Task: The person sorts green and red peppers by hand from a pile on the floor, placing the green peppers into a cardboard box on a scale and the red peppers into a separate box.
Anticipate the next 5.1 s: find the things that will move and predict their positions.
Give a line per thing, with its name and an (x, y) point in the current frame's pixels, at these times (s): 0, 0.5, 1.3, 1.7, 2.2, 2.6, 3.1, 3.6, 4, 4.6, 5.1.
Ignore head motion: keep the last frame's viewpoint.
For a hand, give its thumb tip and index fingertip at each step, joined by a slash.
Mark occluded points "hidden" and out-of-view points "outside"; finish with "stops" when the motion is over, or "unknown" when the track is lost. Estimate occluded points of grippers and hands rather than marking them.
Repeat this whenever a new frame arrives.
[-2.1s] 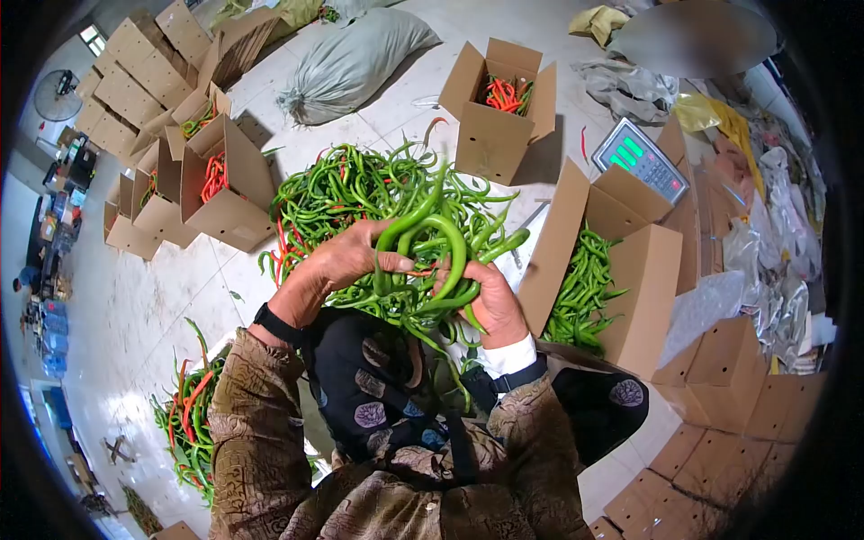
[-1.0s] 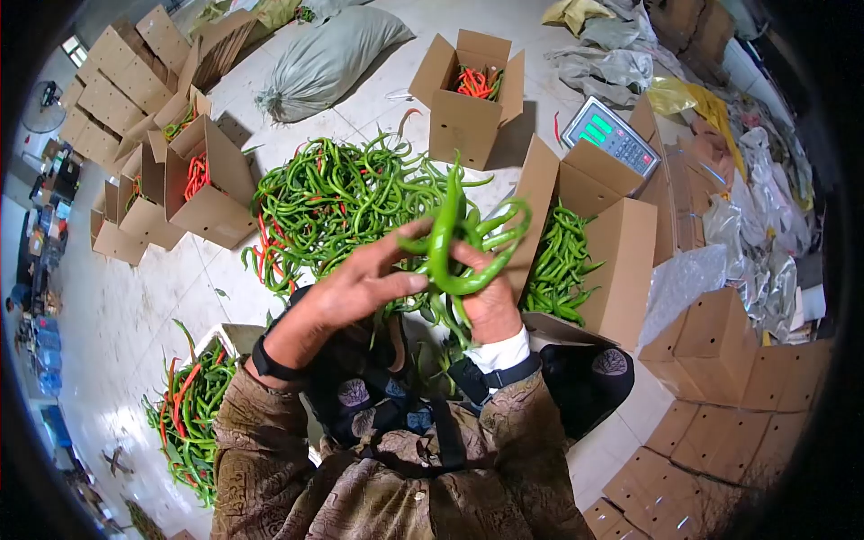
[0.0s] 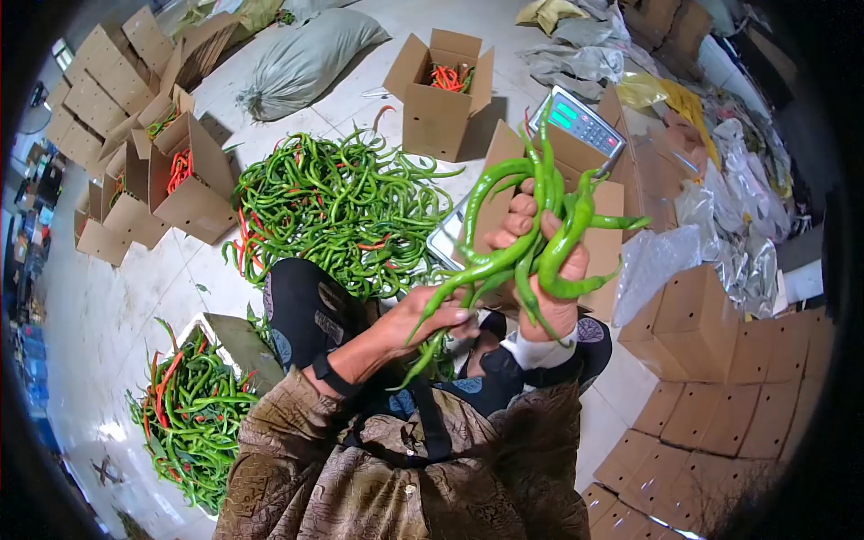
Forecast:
bunch of green peppers: (537, 232) (572, 238) (532, 220) (532, 220) hidden hidden hidden hidden hidden hidden hidden
bunch of green peppers: hidden hidden hidden hidden hidden hidden (325, 254) (322, 252) (302, 205) (337, 182) (350, 225)
single green pepper: (424, 359) (453, 376) hidden hidden hidden hidden hidden hidden hidden hidden hidden
left hand: (461, 313)/(473, 300) (433, 379)/(438, 377) (471, 163)/(468, 158) (278, 313)/(282, 306) (317, 302)/(314, 296) (319, 294)/(323, 265) (328, 275)/(334, 259) (329, 268)/(335, 257) (310, 198)/(315, 201) (356, 173)/(354, 172) (353, 222)/(359, 236)
right hand: (554, 215)/(535, 186) (591, 223)/(577, 207) (601, 215)/(606, 208) (455, 329)/(452, 330) (430, 316)/(432, 302) (427, 345)/(428, 343) (401, 331)/(403, 329) (393, 317)/(394, 317) (392, 288)/(391, 285) (354, 216)/(361, 211) (412, 217)/(391, 212)

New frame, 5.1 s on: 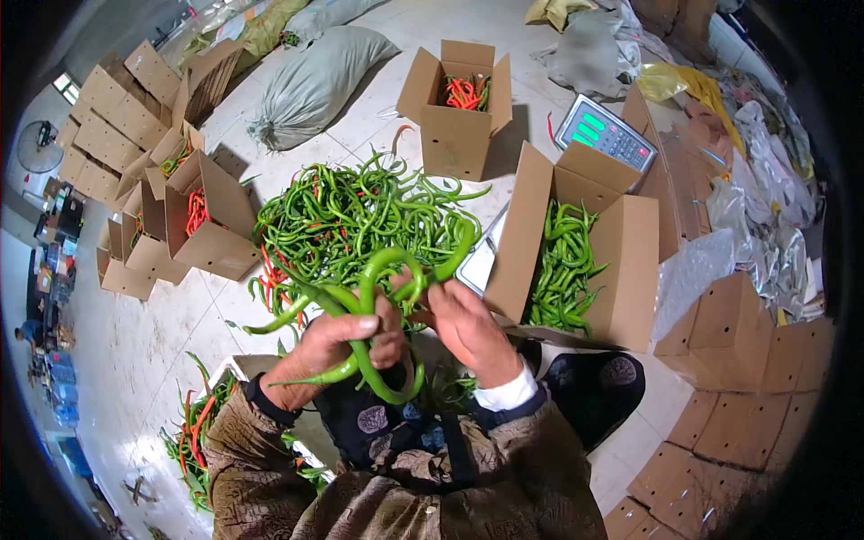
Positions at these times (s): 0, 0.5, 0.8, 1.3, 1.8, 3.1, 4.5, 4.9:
bunch of green peppers: (367, 308) (368, 343) (426, 346) (464, 331) (552, 318) hidden hidden hidden
curved green pepper: hidden hidden (432, 341) (334, 302) hidden hidden hidden hidden
left hand: (368, 316)/(377, 322) (382, 325)/(399, 309) (411, 353)/(418, 331) (344, 316)/(346, 290) (456, 369)/(461, 330) (403, 324)/(389, 284) (390, 311)/(392, 293) (387, 311)/(393, 293)
right hand: (435, 287)/(412, 278) (428, 338)/(432, 313) (418, 349)/(411, 333) (463, 347)/(450, 328) (523, 345)/(522, 315) (451, 367)/(446, 362) (439, 354)/(439, 343) (443, 351)/(443, 341)

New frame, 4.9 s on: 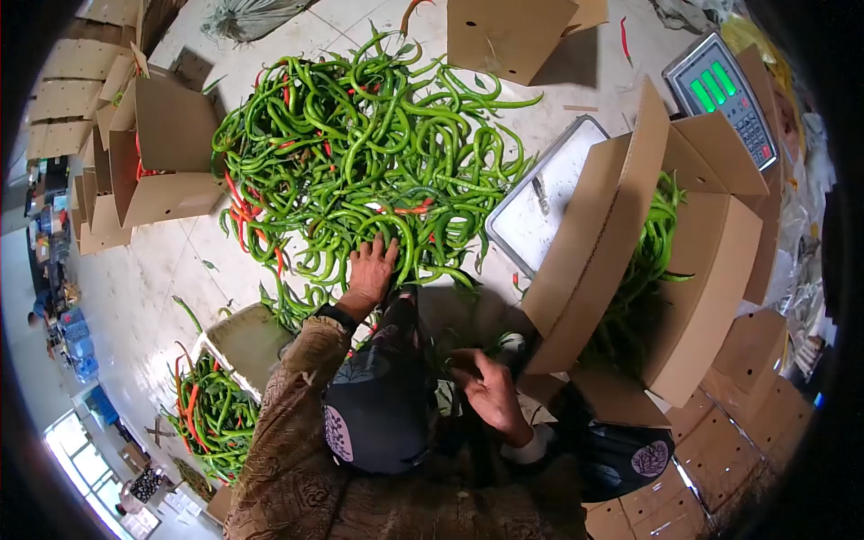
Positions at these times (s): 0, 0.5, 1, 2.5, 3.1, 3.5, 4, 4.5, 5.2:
bunch of green peppers: (377, 239) (378, 236) (343, 213) (258, 291) (387, 378) (373, 404) (395, 362) (520, 367) (623, 397)
small bunch of green peppers: hidden hidden hidden hidden hidden hidden hidden (330, 489) (293, 435)
left hand: (386, 265)/(395, 241) (384, 262)/(393, 237) (334, 247)/(331, 207) (216, 410)/(207, 286) (388, 522)/(358, 468) (341, 524)/(329, 463) (340, 503)/(348, 458) (313, 512)/(320, 473) (260, 456)/(264, 431)
right hand: (458, 371)/(459, 353) (456, 365)/(457, 349) (455, 372)/(454, 352) (649, 440)/(637, 419) (389, 518)/(410, 483) outside (394, 487)/(408, 455) (507, 467)/(521, 424) (649, 535)/(661, 501)

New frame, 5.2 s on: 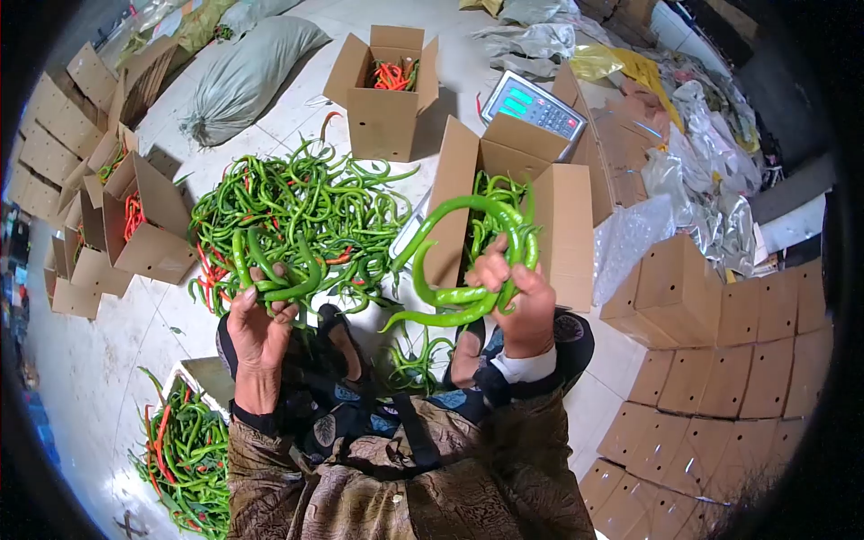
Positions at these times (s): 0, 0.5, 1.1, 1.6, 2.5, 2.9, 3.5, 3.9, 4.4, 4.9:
bunch of green peppers: (479, 263) (545, 231) (496, 245) stops
small bunch of green peppers: (273, 270) (288, 269) (292, 270) (313, 288) (326, 306) (379, 317) (328, 284) (321, 265) (386, 305) (409, 308)
left hand: (248, 292)/(255, 274) (266, 289)/(269, 271) (278, 297)/(283, 280) (300, 314)/(318, 306) (320, 324)/(335, 299) (385, 356)/(386, 288) (339, 296)/(326, 271) (329, 285)/(325, 271) (369, 337)/(378, 293) (393, 345)/(398, 308)
right hand: (518, 272)/(498, 243) (610, 247)/(585, 211) (526, 250)/(533, 225) (336, 329)/(337, 307) (440, 335)/(445, 334) (405, 326)/(390, 319) (439, 357)/(442, 354) (427, 357)/(430, 358) (434, 290)/(387, 284) (400, 335)/(402, 297)

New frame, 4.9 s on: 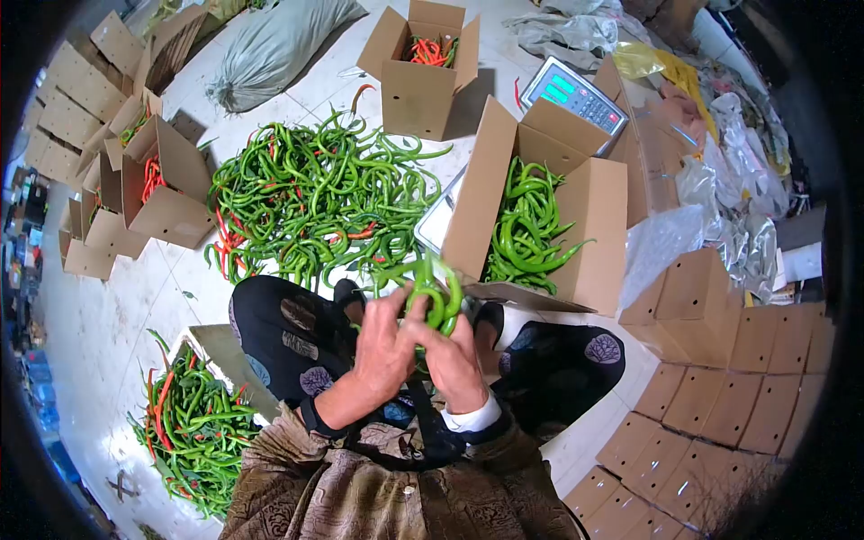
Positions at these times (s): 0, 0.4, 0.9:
small bunch of green peppers: (432, 294) (458, 290) (429, 345)
left hand: (410, 332)/(420, 294) (392, 342)/(394, 320) (389, 319)/(388, 276)
right hand: (420, 323)/(426, 282) (436, 308)/(449, 278) (435, 351)/(448, 334)

